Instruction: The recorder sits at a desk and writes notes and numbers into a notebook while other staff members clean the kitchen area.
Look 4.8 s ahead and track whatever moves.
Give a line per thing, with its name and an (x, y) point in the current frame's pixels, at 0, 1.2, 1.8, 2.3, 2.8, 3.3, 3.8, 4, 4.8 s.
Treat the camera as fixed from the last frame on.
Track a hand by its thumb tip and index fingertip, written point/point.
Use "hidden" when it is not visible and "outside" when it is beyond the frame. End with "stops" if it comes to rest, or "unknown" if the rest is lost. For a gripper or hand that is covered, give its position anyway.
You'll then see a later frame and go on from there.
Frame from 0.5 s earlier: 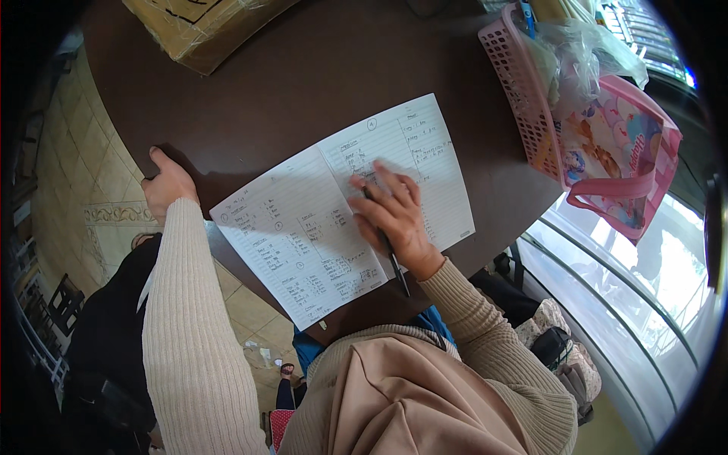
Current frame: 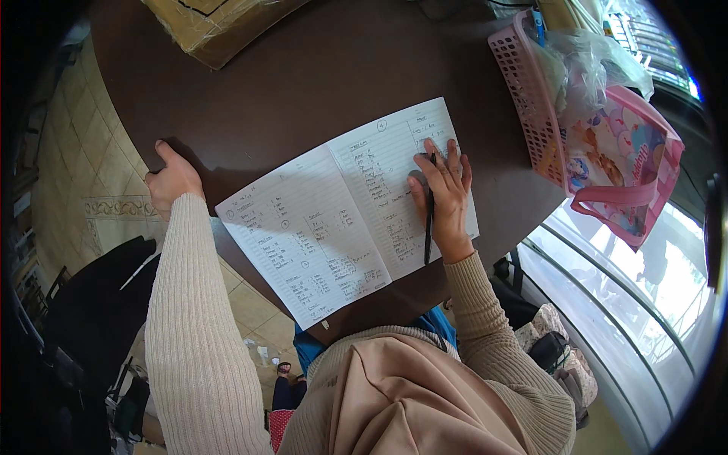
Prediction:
black pen: (430, 212) (435, 207) (444, 175) (461, 176) (447, 172) (446, 175) (450, 179) (448, 180) (450, 185)
right hand: (411, 179)/(420, 160) (410, 169)/(413, 150) (400, 141)/(411, 154) (428, 136)/(434, 151) (408, 137)/(419, 159) (412, 136)/(417, 157) (410, 143)/(420, 162) (408, 143)/(420, 164) (411, 149)/(423, 169)

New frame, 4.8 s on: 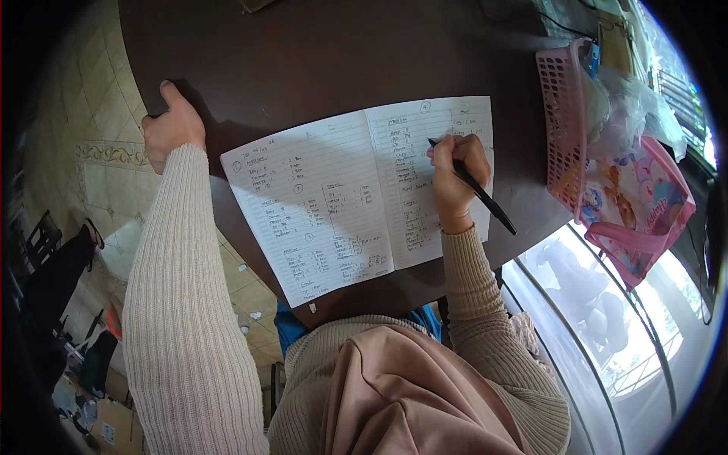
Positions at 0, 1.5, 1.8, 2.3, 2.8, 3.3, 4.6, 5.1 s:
black pen: (473, 184) (473, 196) (473, 200) (478, 208) (470, 206) (472, 211) (474, 220) (470, 222)
right hand: (442, 139)/(450, 162) (445, 150)/(452, 174) (445, 156)/(454, 179) (449, 162)/(457, 187) (442, 161)/(451, 183) (444, 166)/(453, 188) (453, 174)/(458, 199) (445, 175)/(452, 194)

